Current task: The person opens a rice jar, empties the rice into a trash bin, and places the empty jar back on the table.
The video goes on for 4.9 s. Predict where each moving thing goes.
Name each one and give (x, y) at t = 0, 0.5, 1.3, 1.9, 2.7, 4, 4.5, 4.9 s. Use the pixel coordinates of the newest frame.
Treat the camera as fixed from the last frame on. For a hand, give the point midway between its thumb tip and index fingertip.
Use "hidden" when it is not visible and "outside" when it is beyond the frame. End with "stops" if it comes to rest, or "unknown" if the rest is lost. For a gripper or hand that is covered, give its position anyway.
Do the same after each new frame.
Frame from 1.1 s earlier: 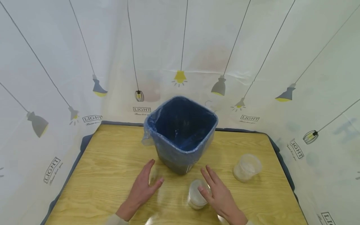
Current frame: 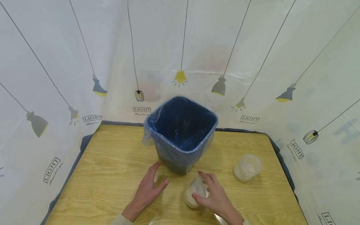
clear plastic rice jar: (195, 194) (192, 185) (190, 178) (190, 174) (191, 172) (184, 172) (186, 174) (187, 175)
clear round jar lid: (204, 186) (207, 177) (205, 173) (205, 170) (205, 170) (197, 167) (198, 169) (198, 170)
left hand: (165, 168) (178, 174) (191, 176) (193, 170) (193, 171) (185, 168) (189, 170) (190, 172)
right hand: (195, 179) (201, 170) (198, 166) (198, 162) (198, 162) (193, 159) (193, 161) (194, 163)

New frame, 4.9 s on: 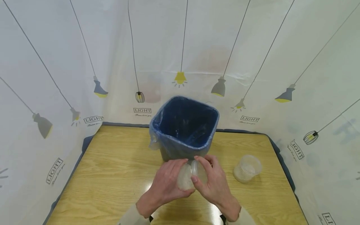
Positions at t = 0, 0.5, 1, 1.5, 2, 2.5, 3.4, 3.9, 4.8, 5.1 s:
clear plastic rice jar: (187, 176) (187, 176) (187, 175) (186, 173) (185, 171) (183, 170) (184, 169) stops
clear round jar lid: (198, 171) (199, 171) (197, 170) (196, 169) (196, 166) (196, 166) (197, 167) (197, 167) (195, 164) (196, 164)
left hand: (190, 172) (191, 172) (191, 172) (189, 170) (186, 167) (185, 165) (188, 165) (186, 165) stops
right hand: (194, 164) (194, 163) (193, 164) (192, 165) (197, 159) (193, 160) (194, 166) (194, 166) (197, 155) (194, 156)

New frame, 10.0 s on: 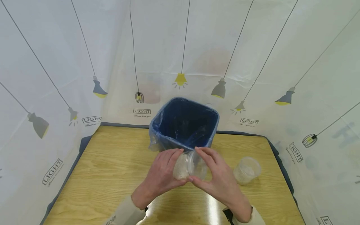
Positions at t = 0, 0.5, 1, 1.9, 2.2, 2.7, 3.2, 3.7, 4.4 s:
clear plastic rice jar: (182, 166) (182, 167) (182, 167) (182, 167) (181, 166) (181, 166) (178, 164) stops
clear round jar lid: (197, 164) (196, 165) (196, 165) (197, 165) (200, 165) (217, 161) (219, 164) (214, 179) (216, 181)
left hand: (186, 162) (185, 162) (185, 163) (185, 163) (184, 163) (181, 163) (178, 162) stops
right hand: (191, 161) (192, 165) (193, 163) (191, 161) (195, 160) (214, 156) (215, 158) (210, 171) (210, 178)

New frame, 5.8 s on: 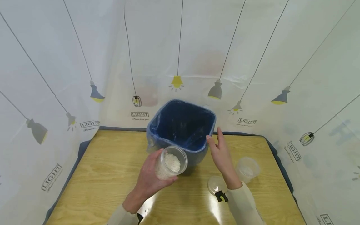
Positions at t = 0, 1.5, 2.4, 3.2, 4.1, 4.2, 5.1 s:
clear plastic rice jar: (170, 163) (149, 133) (156, 117) (154, 116) (157, 116) stops
left hand: (171, 162) (151, 132) (157, 117) (156, 114) stops

